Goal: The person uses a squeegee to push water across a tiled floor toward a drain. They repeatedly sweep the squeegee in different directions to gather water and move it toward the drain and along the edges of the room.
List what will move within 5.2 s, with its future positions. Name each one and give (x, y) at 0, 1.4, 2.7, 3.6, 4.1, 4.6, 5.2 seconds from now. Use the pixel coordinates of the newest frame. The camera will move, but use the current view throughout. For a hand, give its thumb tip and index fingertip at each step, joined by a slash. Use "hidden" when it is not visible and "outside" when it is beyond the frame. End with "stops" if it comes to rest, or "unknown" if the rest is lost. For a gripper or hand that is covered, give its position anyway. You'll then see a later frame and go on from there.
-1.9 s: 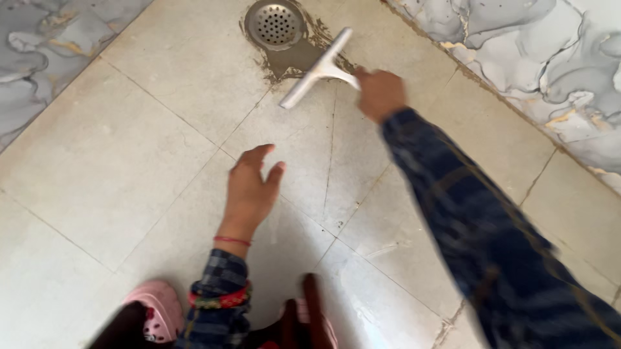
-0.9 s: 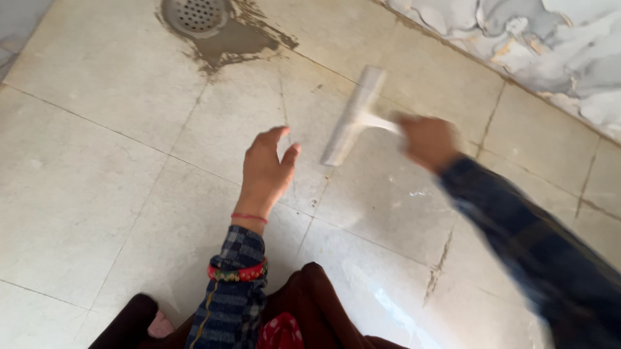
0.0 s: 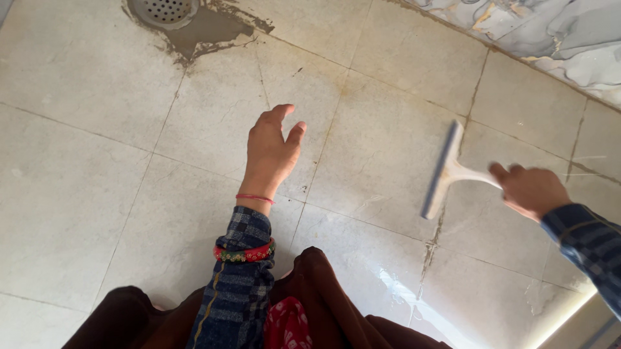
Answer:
white and blue squeegee: (451, 172) (307, 119) (195, 57) outside outside outside (341, 20)
left hand: (303, 124)/(290, 105) (294, 115)/(282, 96) (114, 49)/(115, 46) (1, 59)/(1, 57) (34, 35)/(33, 35) (58, 46)/(56, 47) (82, 51)/(82, 49)
right hand: (508, 187)/(498, 170) (355, 124)/(341, 106) (251, 43)/(239, 24) outside outside outside (381, 30)/(379, 15)

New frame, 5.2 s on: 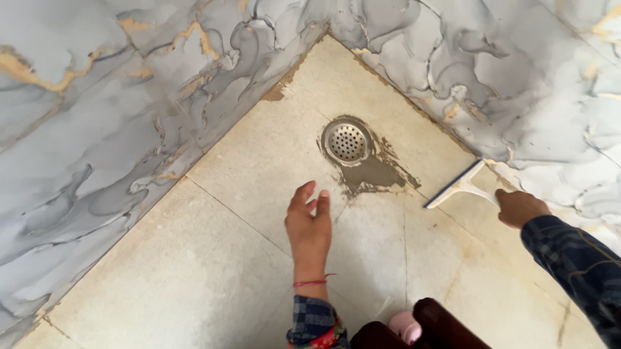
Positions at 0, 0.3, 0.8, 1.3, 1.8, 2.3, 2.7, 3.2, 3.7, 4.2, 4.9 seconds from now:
white and blue squeegee: (462, 186) (393, 163) (398, 218) (392, 202) (391, 231) (493, 256) (415, 174) (555, 272) (452, 214) (520, 290) (475, 268)
left hand: (325, 193)/(313, 183) (339, 201)/(328, 190) (328, 210)/(318, 199) (381, 233)/(372, 219) (370, 230)/(357, 219) (393, 233)/(378, 221) (431, 234)/(413, 221) (463, 240)/(445, 226) (481, 254)/(464, 238) (503, 258)/(484, 242) (519, 274)/(501, 256)
right hand: (502, 210)/(498, 195) (437, 189)/(431, 170) (443, 253)/(438, 230) (437, 234)/(435, 215) (436, 259)/(429, 235) (543, 292)/(539, 271) (452, 188)/(448, 181) (598, 315)/(596, 298) (491, 246)/(488, 230) (569, 325)/(562, 306) (521, 294)/(513, 281)

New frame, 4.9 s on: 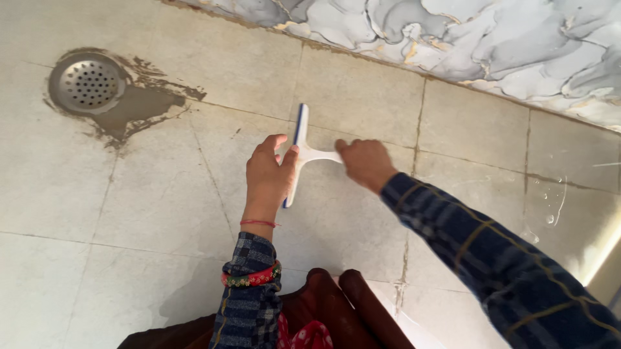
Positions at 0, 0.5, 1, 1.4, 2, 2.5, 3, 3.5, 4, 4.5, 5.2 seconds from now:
white and blue squeegee: (306, 155) (463, 200) (335, 146) (358, 148) (384, 149) (111, 189) (279, 189) (159, 197) (70, 241) (299, 240) (1, 309)
left hand: (295, 147)/(283, 135) (295, 144)/(284, 134) (301, 149)/(289, 138) (305, 150)/(293, 140) (284, 160)/(272, 149) (165, 257)/(145, 247) (141, 259)/(125, 248) (43, 311)/(34, 301) outside outside/(42, 339) outside
right hand: (355, 160)/(348, 150) (515, 223)/(507, 204) (382, 149)/(375, 137) (407, 162)/(398, 145) (432, 165)/(424, 146) (163, 180)/(126, 179) (330, 196)/(298, 186) (215, 199)/(182, 193) (136, 233)/(92, 237) (343, 255)/(314, 242) (76, 303)/(17, 305)

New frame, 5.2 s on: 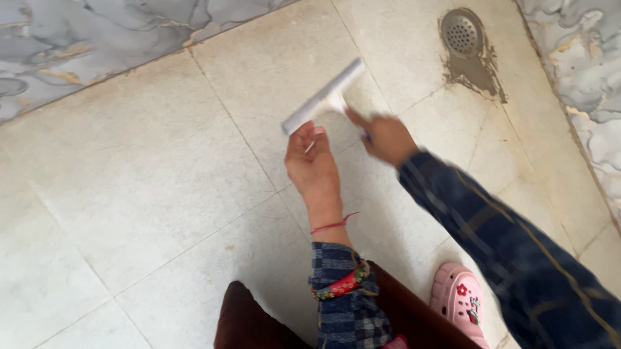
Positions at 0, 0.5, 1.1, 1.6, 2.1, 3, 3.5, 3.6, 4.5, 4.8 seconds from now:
white and blue squeegee: (331, 99) (476, 264) (386, 151) (520, 313) (452, 144) (518, 207) (524, 219) (542, 256) (523, 175) (566, 276)
left hand: (319, 127)/(313, 121) (424, 154)/(416, 146) (392, 153)/(384, 147) (462, 175)/(446, 167) (457, 163)/(437, 154) (496, 191)/(475, 179) (522, 214)/(499, 199) (525, 213)/(501, 198) (524, 229)/(502, 215) (533, 228)/(510, 214)
right hand: (364, 139)/(348, 107) (518, 300)/(494, 271) (420, 188)/(402, 160) outside/(540, 323) (479, 172)/(466, 148) (543, 240)/(536, 218) (548, 257)/(539, 230) (564, 296)/(558, 268) (542, 209)/(538, 182) (577, 318)/(582, 290)

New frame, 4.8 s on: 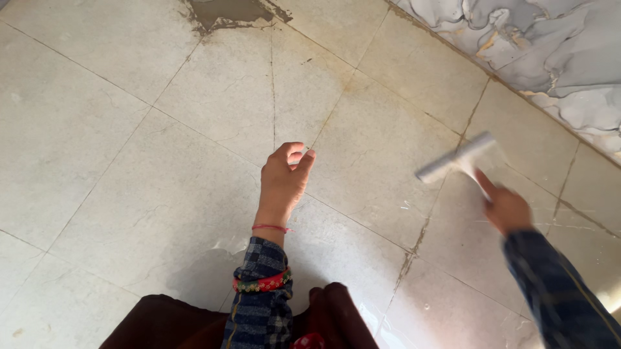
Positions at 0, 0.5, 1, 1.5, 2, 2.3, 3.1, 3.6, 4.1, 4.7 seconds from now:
white and blue squeegee: (461, 162) (347, 107) (147, 113) (290, 177) (105, 167) (40, 170) (192, 226) outside (205, 284) outside
left hand: (313, 151)/(301, 145) (301, 157)/(287, 150) (189, 248)/(169, 238) (154, 244)/(135, 225) outside/(29, 339) outside outside/(53, 340) outside outside outside
right hand: (488, 200)/(478, 170) (373, 140)/(368, 117) (185, 145)/(166, 122) (340, 204)/(317, 184) (163, 177)/(129, 155) (81, 175)/(51, 155) (251, 246)/(217, 225) (18, 251)/outside (255, 290)/(218, 274) outside

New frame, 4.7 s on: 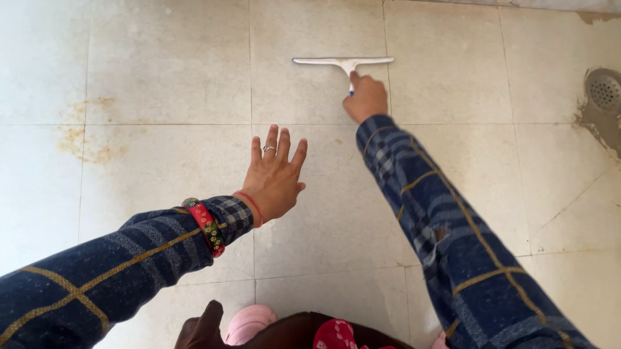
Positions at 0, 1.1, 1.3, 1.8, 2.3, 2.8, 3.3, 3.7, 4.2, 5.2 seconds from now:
white and blue squeegee: (347, 64) (334, 72) (320, 85) (385, 232) (337, 72) (284, 159) (268, 73) (270, 97) (178, 232) (193, 156)
left hand: (302, 186)/(303, 140) (290, 168)/(300, 115) (273, 171)/(285, 118) (290, 172)/(320, 122) (249, 176)/(262, 125) (293, 182)/(295, 207) (263, 132)/(260, 134) (265, 123)/(258, 114) (154, 275)/(148, 250) (180, 189)/(176, 170)
right hand: (352, 95)/(351, 72) (343, 103)/(341, 79) (329, 123)/(327, 94) (431, 273)/(404, 239) (344, 101)/(346, 79) (286, 198)/(295, 160) (306, 164)/(315, 126) (378, 113)/(377, 81) (316, 119)/(306, 92) (311, 109)/(303, 86)

